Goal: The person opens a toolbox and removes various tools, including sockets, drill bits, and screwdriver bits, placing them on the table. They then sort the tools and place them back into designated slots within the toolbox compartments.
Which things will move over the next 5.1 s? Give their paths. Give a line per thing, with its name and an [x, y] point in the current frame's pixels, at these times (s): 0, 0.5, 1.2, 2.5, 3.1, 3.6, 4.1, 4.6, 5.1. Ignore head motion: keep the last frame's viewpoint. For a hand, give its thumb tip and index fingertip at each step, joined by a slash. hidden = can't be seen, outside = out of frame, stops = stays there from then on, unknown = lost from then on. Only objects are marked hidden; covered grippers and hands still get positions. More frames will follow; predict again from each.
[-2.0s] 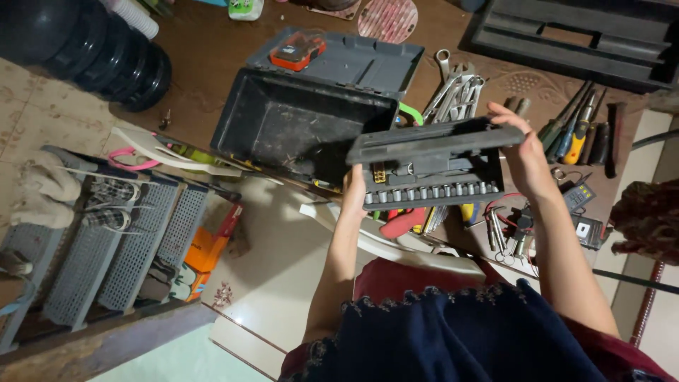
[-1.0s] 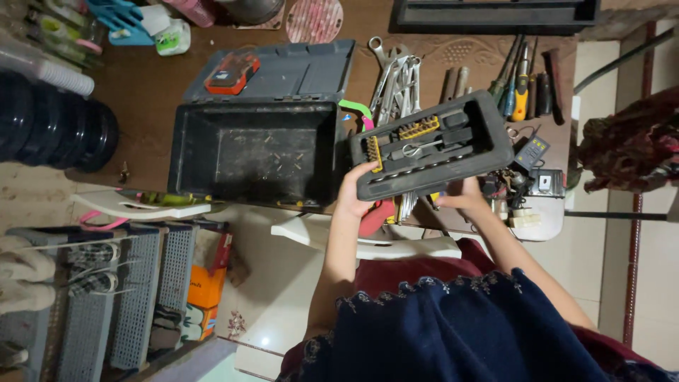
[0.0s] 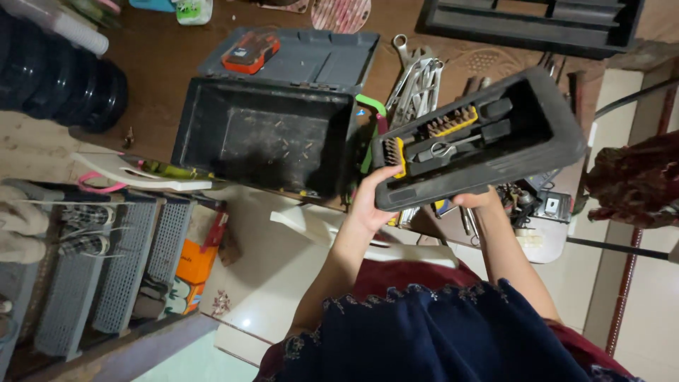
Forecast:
dark grey socket set case with yellow bit holders: [475, 140] [379, 104] [323, 134] [334, 151] [326, 149] [313, 144] [291, 140] stops
orange bit case with clear lid: [250, 52] [250, 52] [250, 52] [250, 52] [250, 52] [250, 52] [261, 60] [263, 48] [268, 81]
left hand: [401, 164]/[403, 163] [313, 123]/[317, 123] [247, 112]/[279, 123] [282, 188]/[296, 186] [293, 176]/[291, 149] [290, 175]/[286, 143] [275, 64]/[247, 41] [278, 68]/[247, 26] [267, 110]/[232, 56]
right hand: [463, 201]/[464, 155] [440, 148]/[431, 93] [360, 137]/[364, 140] [363, 145]/[385, 155] [366, 157]/[382, 148] [312, 176]/[316, 155] [309, 164]/[303, 145] [281, 124]/[279, 108] [297, 107]/[308, 80]

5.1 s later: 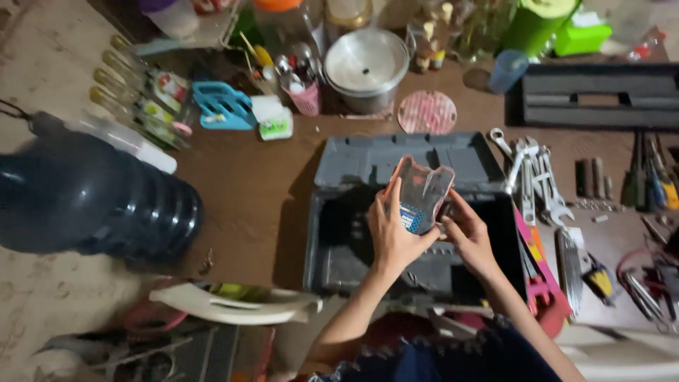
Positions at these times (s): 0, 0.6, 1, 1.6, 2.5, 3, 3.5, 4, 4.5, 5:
orange bit case with clear lid: [420, 196] [420, 248] [349, 273] [343, 295] [348, 288] [342, 285] [333, 283] [325, 274] [311, 283] [318, 285]
small metal bit: hidden hidden hidden hidden [402, 266] [349, 295] hidden hidden hidden hidden
left hand: [436, 230]/[401, 178] [369, 261]/[383, 246] [311, 290]/[317, 273] [307, 306]/[311, 287] [314, 290]/[320, 275] [312, 287]/[316, 279] [301, 283]/[308, 278] [295, 278]/[302, 272] [272, 297]/[277, 284] [277, 295]/[285, 282]
right hand: [445, 220]/[452, 192] [460, 267]/[460, 241] [427, 286]/[423, 276] [404, 276]/[404, 274] [411, 276]/[409, 267] [362, 293]/[354, 291] [346, 299]/[337, 298] [341, 283]/[330, 279] [383, 272]/[380, 271] [370, 273]/[367, 267]

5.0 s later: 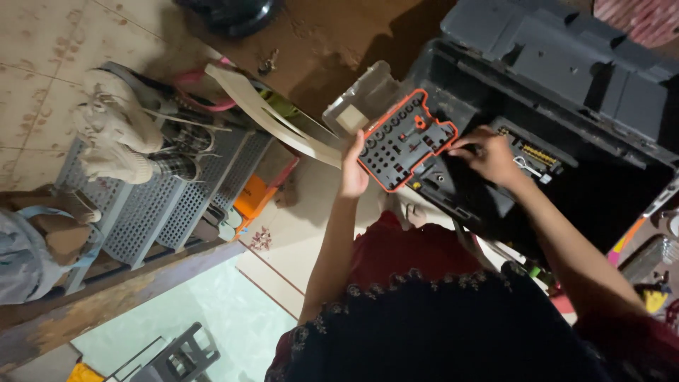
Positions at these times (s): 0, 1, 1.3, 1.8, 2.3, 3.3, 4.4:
orange bit case with clear lid: [404, 140] [413, 137] [408, 134] [405, 140] [400, 144] [408, 127] [404, 132]
left hand: [359, 128]/[370, 120] [382, 124]/[391, 120] [364, 125]/[374, 119] [364, 128]/[372, 118] [361, 128]/[371, 126] [378, 112]/[390, 112] [374, 111]/[384, 110]
right hand: [453, 158]/[454, 150] [420, 145]/[419, 140] [479, 169]/[483, 165] [465, 187]/[464, 191] [452, 151]/[452, 137] [419, 136]/[421, 124] [442, 148]/[440, 139]

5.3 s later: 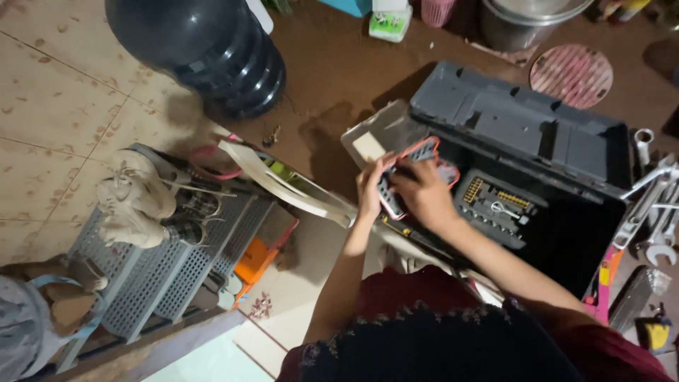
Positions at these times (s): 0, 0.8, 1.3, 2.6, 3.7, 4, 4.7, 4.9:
orange bit case with clear lid: [412, 170] [449, 186] [446, 183] [449, 173] [428, 184] stops
left hand: [381, 162]/[389, 155] [421, 162]/[428, 166] [415, 159]/[423, 164] [421, 158]/[427, 160] [394, 164]/[402, 168] stops
right hand: [398, 186]/[398, 179] [421, 216]/[425, 204] [449, 232]/[450, 233] [434, 189]/[437, 177] [439, 229]/[439, 229] [442, 225]/[439, 225] [429, 204]/[429, 197] [417, 198]/[417, 195]

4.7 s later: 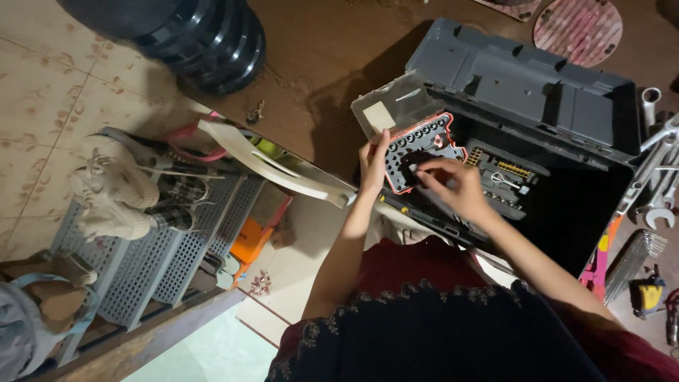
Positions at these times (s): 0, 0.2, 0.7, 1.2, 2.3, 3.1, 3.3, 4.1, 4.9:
orange bit case with clear lid: [420, 152] [422, 151] [420, 149] [434, 163] [444, 154] [448, 152] [445, 150] [465, 164] [460, 159]
left hand: [387, 134]/[395, 139] [388, 132]/[396, 138] [393, 131]/[400, 134] [401, 140]/[407, 143] [411, 133]/[416, 137] [413, 134]/[419, 141] [410, 134]/[416, 142] [434, 139]/[438, 145] [421, 139]/[431, 143]
right hand: [421, 177]/[421, 169] [409, 171]/[409, 168] [409, 170]/[409, 167] [478, 222]/[479, 222] [449, 185]/[444, 176] [421, 180]/[415, 173] [423, 176]/[421, 172] [469, 218]/[471, 217] [512, 194]/[511, 181]

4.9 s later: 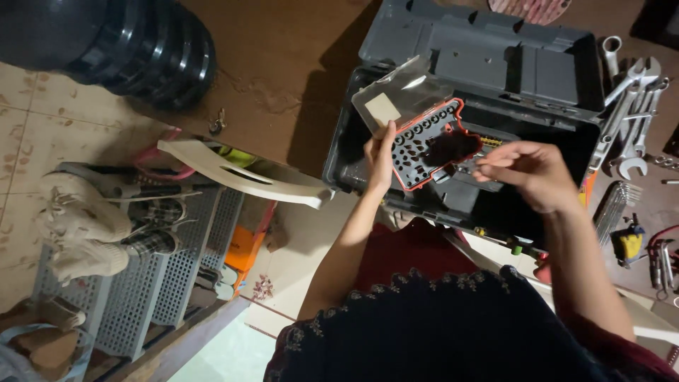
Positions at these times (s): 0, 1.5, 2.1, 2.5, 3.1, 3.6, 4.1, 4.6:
orange bit case with clear lid: [433, 143] [423, 145] [428, 152] [426, 149] [428, 142] [429, 136] [418, 144] [416, 149]
left hand: [390, 128]/[401, 130] [388, 124]/[395, 127] [396, 128]/[404, 127] [390, 128]/[397, 128] [403, 123]/[410, 125] [400, 122]/[406, 124] [386, 123]/[390, 129] [382, 130]/[388, 131]
right hand: [489, 173]/[487, 161] [444, 202]/[451, 196] [447, 179]/[448, 188] [446, 184]/[448, 186] [414, 156]/[413, 149] [403, 157]/[404, 154] [434, 183]/[442, 185] [426, 202]/[431, 202]

